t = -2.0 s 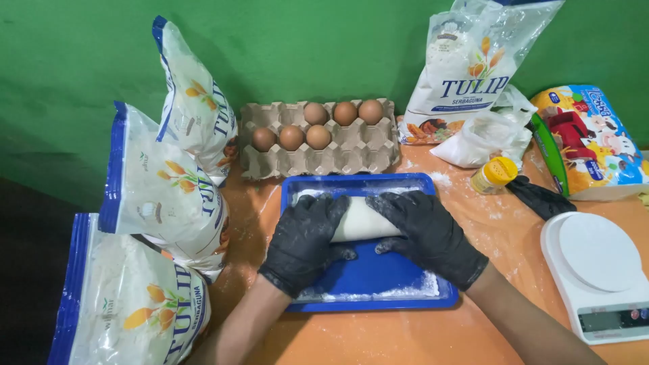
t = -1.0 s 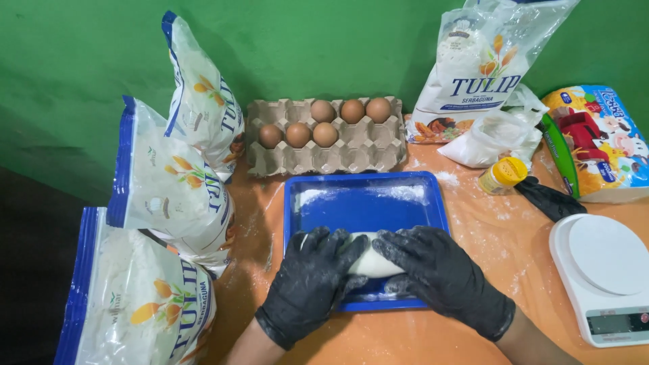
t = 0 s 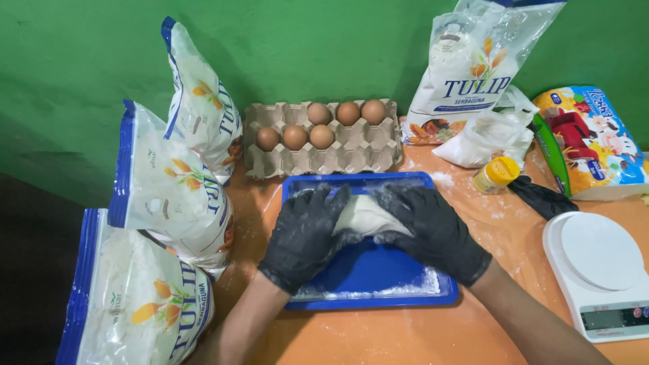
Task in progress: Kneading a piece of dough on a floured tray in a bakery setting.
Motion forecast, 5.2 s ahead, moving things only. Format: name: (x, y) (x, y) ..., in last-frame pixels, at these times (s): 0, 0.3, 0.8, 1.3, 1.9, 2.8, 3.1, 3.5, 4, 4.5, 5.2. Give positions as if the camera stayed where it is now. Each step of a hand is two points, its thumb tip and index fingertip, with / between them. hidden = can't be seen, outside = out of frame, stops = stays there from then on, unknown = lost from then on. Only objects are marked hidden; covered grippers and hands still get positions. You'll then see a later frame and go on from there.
white dough: (365, 215) (364, 209) (372, 214) (363, 236) (361, 221) (366, 195) (369, 209) (366, 217) (383, 200) (364, 219) (372, 227)
left hand: (358, 231)/(347, 183) (356, 232)/(346, 182) (355, 242)/(350, 190) (368, 252)/(347, 215) (358, 252)/(343, 193) (358, 218)/(334, 174) (366, 251)/(344, 177) (327, 227)/(323, 198) (315, 224)/(313, 207) (296, 215)/(290, 195) (296, 210)/(288, 204)
right hand: (378, 235)/(382, 195) (376, 234)/(383, 189) (398, 232)/(397, 191) (377, 261)/(375, 218) (373, 247)/(374, 202) (381, 211)/(397, 175) (394, 214)/(392, 183) (413, 231)/(408, 200) (435, 196)/(441, 164) (428, 241)/(427, 212) (447, 229)/(449, 206)

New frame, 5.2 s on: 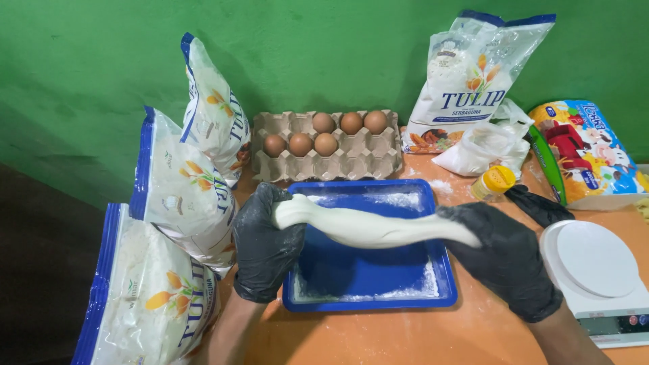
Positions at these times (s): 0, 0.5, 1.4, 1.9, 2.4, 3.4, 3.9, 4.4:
white dough: (370, 229) (365, 219) (375, 241) (345, 235) (310, 224) (326, 238) (318, 235) (328, 245)
left hand: (299, 212)/(292, 206) (287, 204)/(275, 199) (378, 260)/(388, 184) (355, 228)/(350, 206) (317, 209)/(308, 193) (311, 201)/(313, 175) (297, 183)/(288, 164) (321, 210)/(322, 177)
right hand: (441, 232)/(443, 210) (452, 243)/(453, 223) (394, 203)/(381, 181) (444, 204)/(445, 185) (498, 215)/(517, 194) (354, 270)/(349, 213) (417, 249)/(411, 214) (422, 239)/(422, 198)

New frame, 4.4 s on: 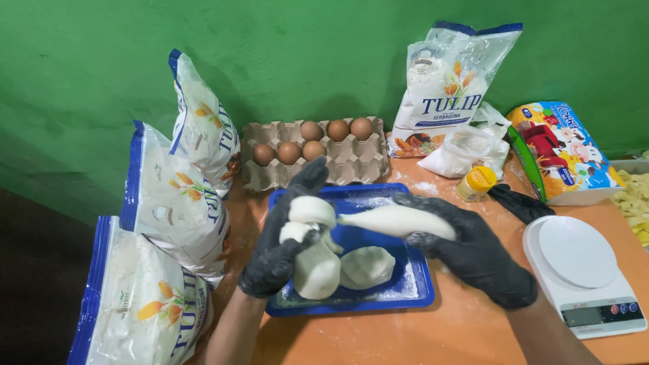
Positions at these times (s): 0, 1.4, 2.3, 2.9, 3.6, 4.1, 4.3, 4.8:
white dough: (314, 248) (299, 227) (333, 242) (347, 259) (342, 254) (330, 248) (353, 228) (362, 219)
left hand: (307, 214)/(307, 183) (292, 206)/(284, 190) (333, 218)/(338, 194) (324, 240)/(341, 215) (322, 243)/(307, 188) (279, 216)/(272, 191) (276, 216)/(275, 190) (279, 213)/(282, 195)
right hand: (406, 239)/(405, 200) (427, 240)/(423, 220) (334, 308)/(339, 232) (365, 293)/(349, 228) (346, 279)/(353, 216) (319, 276)/(314, 228) (336, 224)/(351, 191) (361, 213)/(387, 156)

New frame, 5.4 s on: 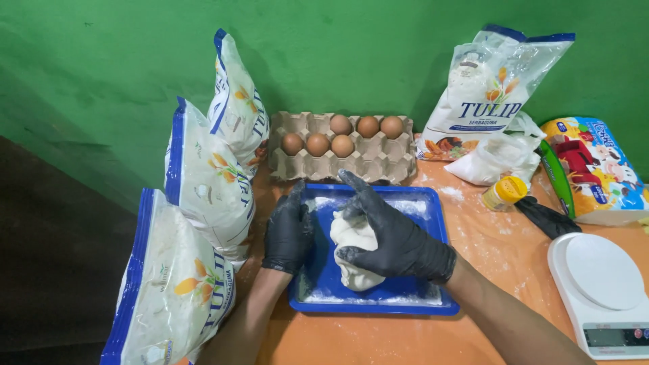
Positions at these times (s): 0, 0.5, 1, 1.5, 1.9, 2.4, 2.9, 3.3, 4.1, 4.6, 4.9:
white dough: (357, 249) (383, 274) (375, 262) (382, 248) (388, 263) (424, 227) (374, 254) (376, 251) (376, 251) (447, 213) (363, 247)
right hand: (340, 254)/(346, 174) (370, 297)/(366, 244) (359, 236)/(372, 222) (340, 299)/(329, 250) (365, 254)/(370, 242) (447, 184)/(434, 183) (348, 250)/(346, 202) (358, 255)/(361, 231) (363, 272)/(358, 233) (446, 219)/(470, 188) (359, 268)/(361, 234)

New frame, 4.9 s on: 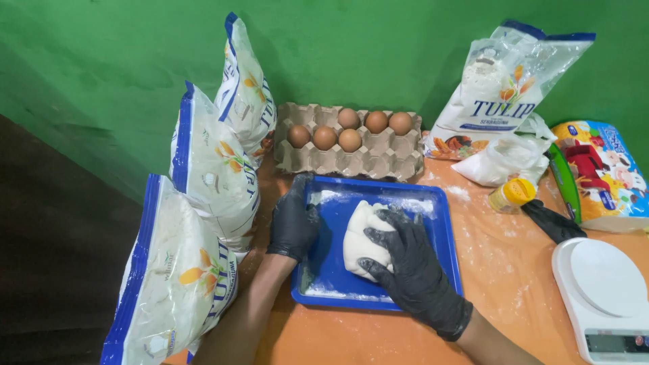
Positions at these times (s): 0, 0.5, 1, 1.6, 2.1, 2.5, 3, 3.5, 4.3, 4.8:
white dough: (369, 241) (367, 256) (404, 255) (378, 249) (377, 251) (408, 245) (384, 229) (378, 252) (441, 213) (370, 245)
right hand: (364, 262)/(368, 229) (322, 236)/(327, 208) (397, 266)/(404, 232) (381, 250)/(387, 217) (331, 263)/(345, 231) (399, 224)/(407, 210) (361, 283)/(364, 228) (344, 220)/(345, 204) (449, 204)/(467, 178) (372, 253)/(384, 197)

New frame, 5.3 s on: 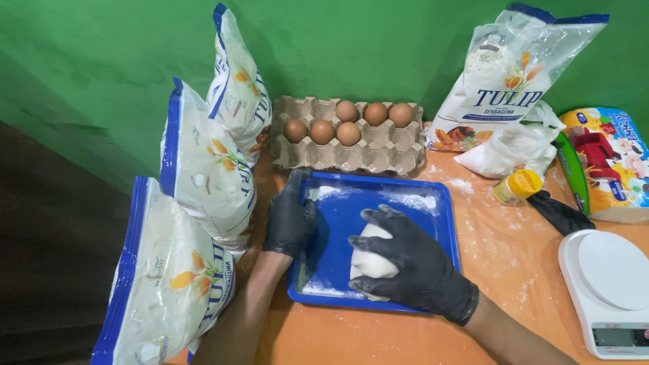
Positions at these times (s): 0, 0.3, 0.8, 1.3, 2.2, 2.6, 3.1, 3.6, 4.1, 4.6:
white dough: (374, 261) (411, 245) (384, 237) (368, 252) (454, 213) (383, 251) (385, 261) (376, 245) (423, 222) (370, 233)
right hand: (352, 288)/(354, 241) (407, 227)/(409, 207) (353, 305)/(346, 237) (330, 223)/(332, 198) (513, 225)/(493, 165) (406, 226)/(406, 180) (357, 279)/(355, 268) (330, 282)/(330, 237) (409, 232)/(428, 179) (375, 278)/(361, 241)

